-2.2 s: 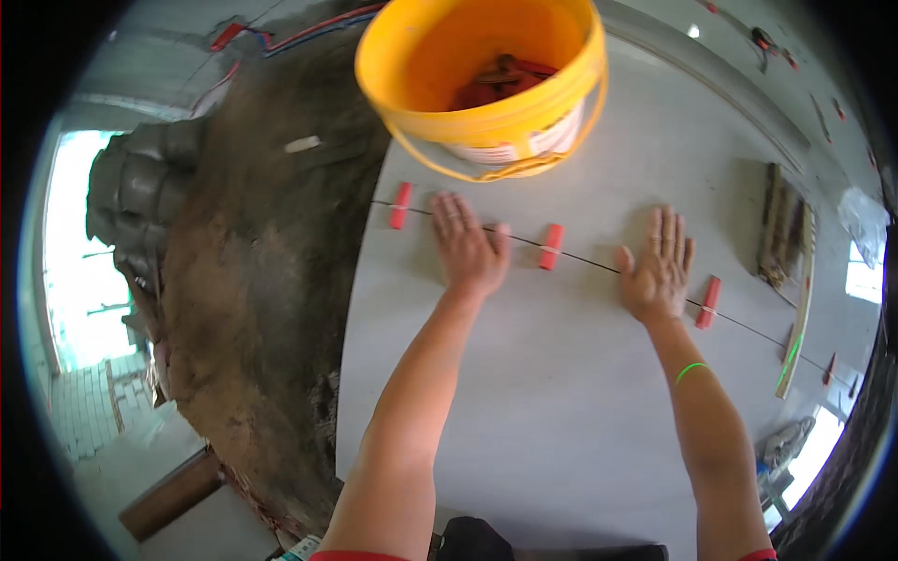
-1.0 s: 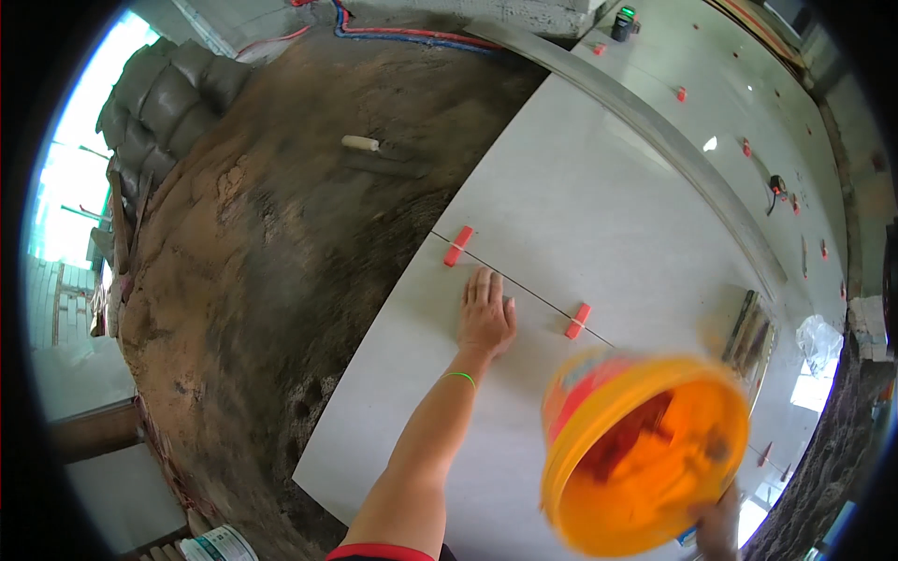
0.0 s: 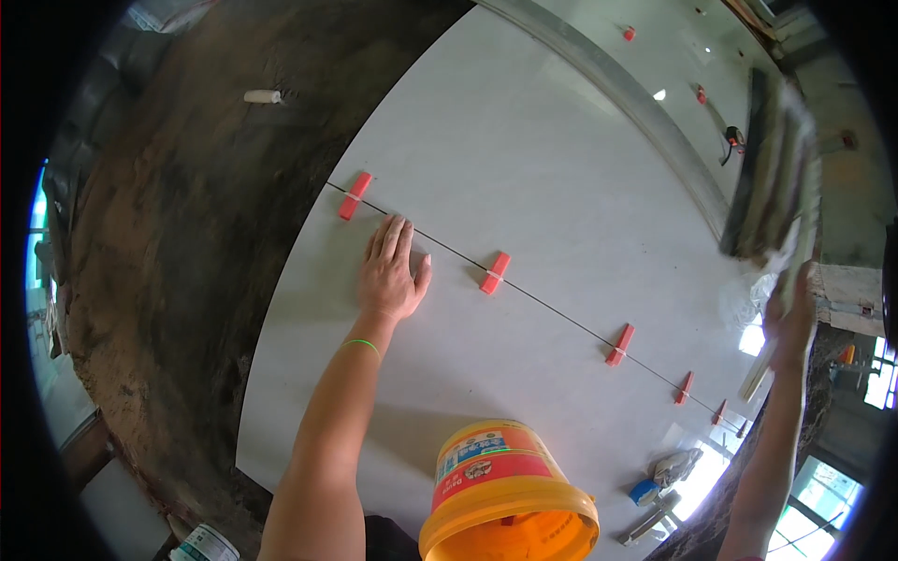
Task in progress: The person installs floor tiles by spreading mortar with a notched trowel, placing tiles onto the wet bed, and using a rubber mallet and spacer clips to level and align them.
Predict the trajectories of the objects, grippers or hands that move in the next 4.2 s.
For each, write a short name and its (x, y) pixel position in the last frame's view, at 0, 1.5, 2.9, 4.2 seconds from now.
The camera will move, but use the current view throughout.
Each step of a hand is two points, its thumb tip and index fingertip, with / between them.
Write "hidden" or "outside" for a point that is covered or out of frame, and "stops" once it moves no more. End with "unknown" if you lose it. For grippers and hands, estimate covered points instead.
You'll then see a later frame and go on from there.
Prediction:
rubber tile beater with white handle: (775, 182) (647, 194) (620, 253) (620, 253)
left hand: (426, 256)/(407, 225) (423, 255)/(407, 221) (435, 261)/(411, 215) (338, 174)/(291, 163)
right hand: (799, 269)/(773, 284) (691, 248)/(686, 285) (516, 305)/(551, 261) (519, 310)/(550, 267)

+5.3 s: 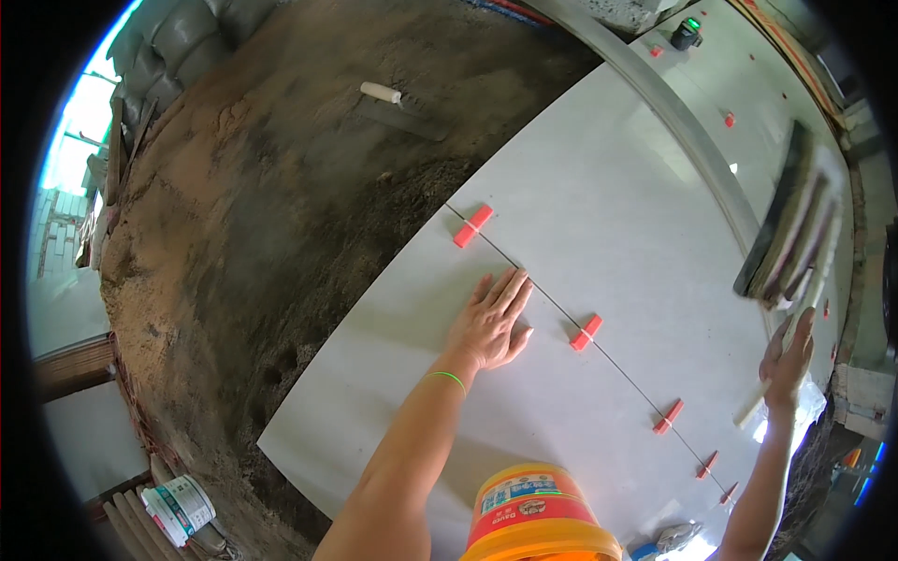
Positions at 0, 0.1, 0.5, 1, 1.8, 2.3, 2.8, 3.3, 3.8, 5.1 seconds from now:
rubber tile beater with white handle: (796, 224) (776, 225) (725, 196) (666, 279) stops
left hand: (529, 326)/(528, 279) (532, 325)/(531, 280) (529, 328)/(527, 282) (528, 323)/(529, 276) (510, 325)/(507, 275) (463, 373)/(449, 329) (454, 362)/(447, 329) (414, 445)/(374, 414) (436, 456)/(397, 420) (469, 224)/(443, 209)
right hand: (794, 315)/(771, 337) (771, 309)/(754, 324) (745, 268)/(736, 304) (671, 335)/(689, 323) (636, 347)/(679, 344) (620, 478)/(654, 456) (597, 513)/(629, 502) (595, 521)/(622, 509) (528, 397)/(532, 354) (530, 389)/(537, 352)

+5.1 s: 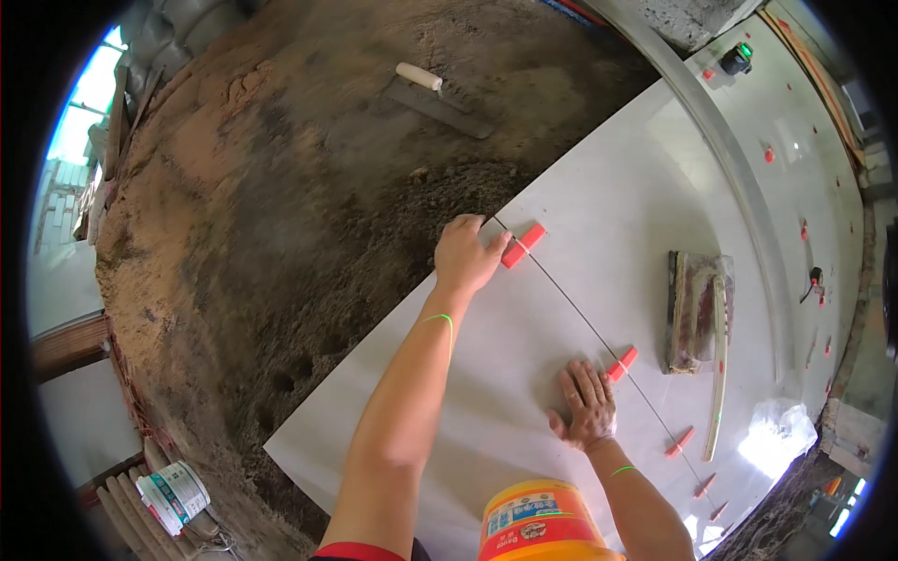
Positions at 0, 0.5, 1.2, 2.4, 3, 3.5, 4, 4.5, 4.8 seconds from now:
rubber tile beater with white handle: (702, 316) (702, 316) (702, 316) (702, 316) (702, 316) (702, 316) (702, 316) (708, 303) (746, 201)
left hand: (503, 238)/(474, 217) (485, 220)/(479, 231) (485, 242)/(467, 231) (539, 293)/(528, 269) (495, 259)/(519, 233) (492, 258)/(505, 254) (487, 343)/(465, 308) (479, 368)/(447, 335) unknown
right hand: (550, 411)/(560, 375) (553, 408)/(566, 370) (553, 406)/(566, 368) (579, 328)/(585, 312) (499, 262)/(529, 253) (508, 267)/(523, 260) (515, 255)/(539, 250) (734, 344)/(717, 374) (761, 293)/(740, 313)

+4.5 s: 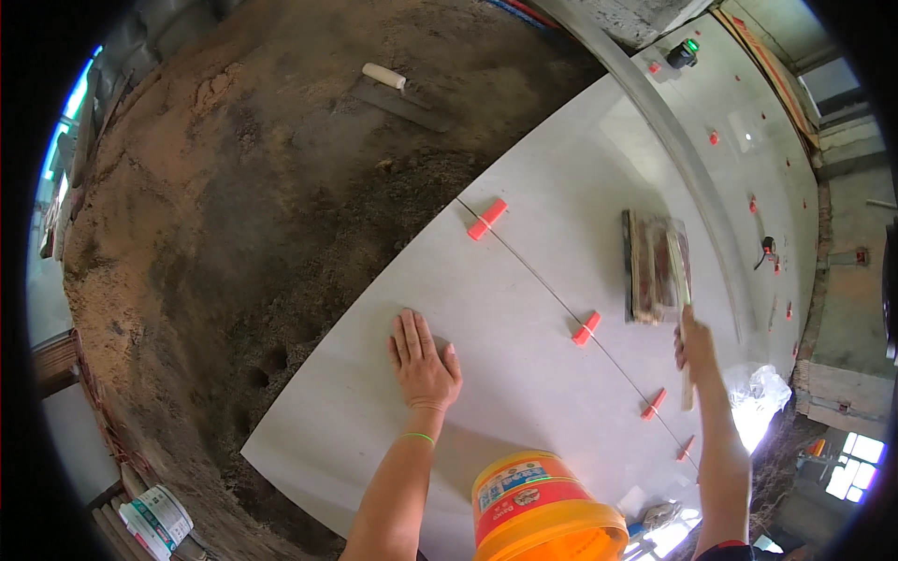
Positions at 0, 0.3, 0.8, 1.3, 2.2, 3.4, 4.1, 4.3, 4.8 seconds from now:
rubber tile beater with white handle: (659, 269) (685, 171) (655, 165) (652, 241) (626, 244) stops
right hand: (690, 303)/(678, 335) (708, 250)/(691, 273) (671, 234)/(666, 269) (676, 286)/(673, 321) (508, 328)/(520, 278) (608, 363)/(600, 354) outside outside outside/(607, 557)

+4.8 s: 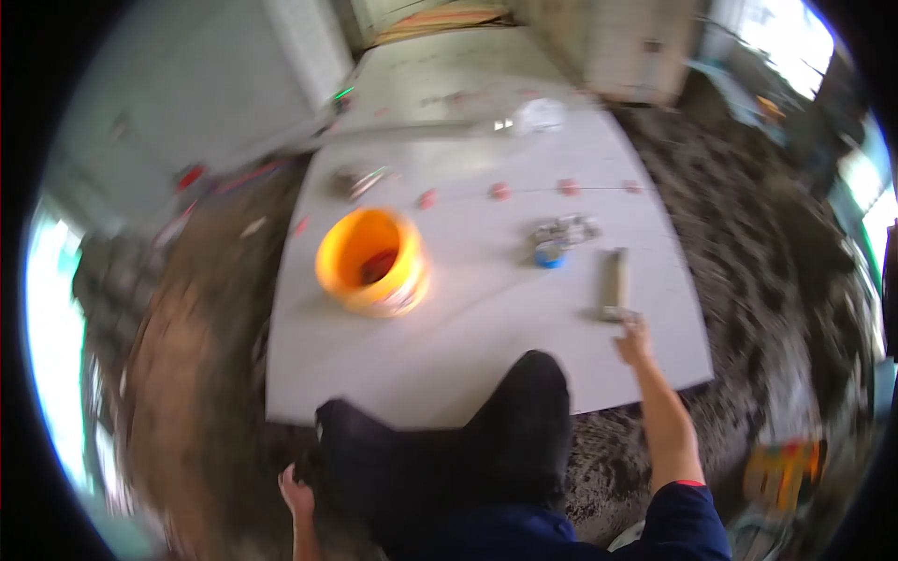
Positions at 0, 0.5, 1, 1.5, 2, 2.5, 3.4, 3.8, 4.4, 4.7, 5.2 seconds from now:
hammer with wooden handle: (616, 286) (615, 295) (619, 318) (555, 367) (534, 455) (523, 482) (492, 478) (503, 480) (477, 479) (498, 474) (505, 479)
left hand: (296, 487)/(288, 471) (280, 487)/(274, 481) (444, 442)/(434, 401) (454, 480)/(453, 455) (483, 464)/(494, 439) (483, 510)/(497, 486) (482, 426)/(469, 426) (472, 425)/(462, 422) (444, 427)/(435, 417) (457, 455)/(449, 427) (485, 480)/(488, 457)
right hand: (606, 347)/(615, 319) (603, 341)/(606, 316) (599, 348)/(612, 327) (545, 401)/(556, 380) (527, 520)/(534, 496) (500, 547)/(514, 526) (478, 526)/(481, 510) (479, 529)/(485, 511) (470, 526)/(468, 511) (478, 525)/(482, 507) (485, 525)/(491, 513)

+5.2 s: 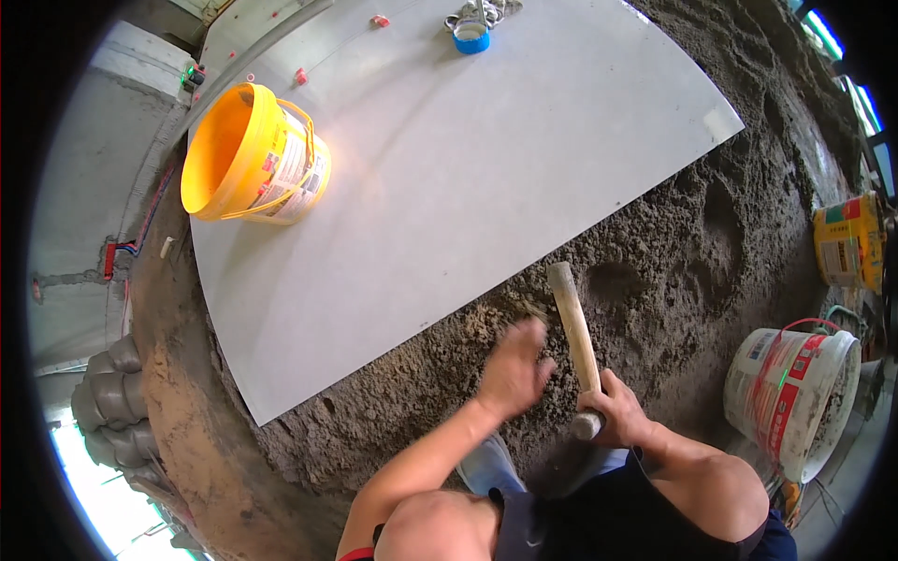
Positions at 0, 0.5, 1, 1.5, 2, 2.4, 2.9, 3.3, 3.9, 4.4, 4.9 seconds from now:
hammer with wooden handle: (578, 346) (542, 378) (536, 382) (531, 370) (524, 347) (522, 345) (518, 342) (517, 347) (529, 365) (531, 371) (494, 343)
left hand: (548, 360)/(536, 324) (434, 327)/(410, 296) (441, 327)/(402, 281) (446, 325)/(404, 277) (451, 325)/(411, 279) (452, 323)/(411, 276) (436, 314)/(405, 273) (438, 320)/(410, 277) (433, 323)/(408, 280) (435, 320)/(409, 280) (415, 401)/(407, 392)
right hand: (579, 425)/(581, 406) (566, 442)/(558, 424) (557, 435)/(551, 424) (561, 430)/(554, 418) (549, 403)/(543, 393) (553, 407)/(546, 396) (550, 407)/(541, 395) (551, 407)/(542, 400) (553, 425)/(547, 413) (559, 423)/(549, 415) (555, 408)/(533, 394)

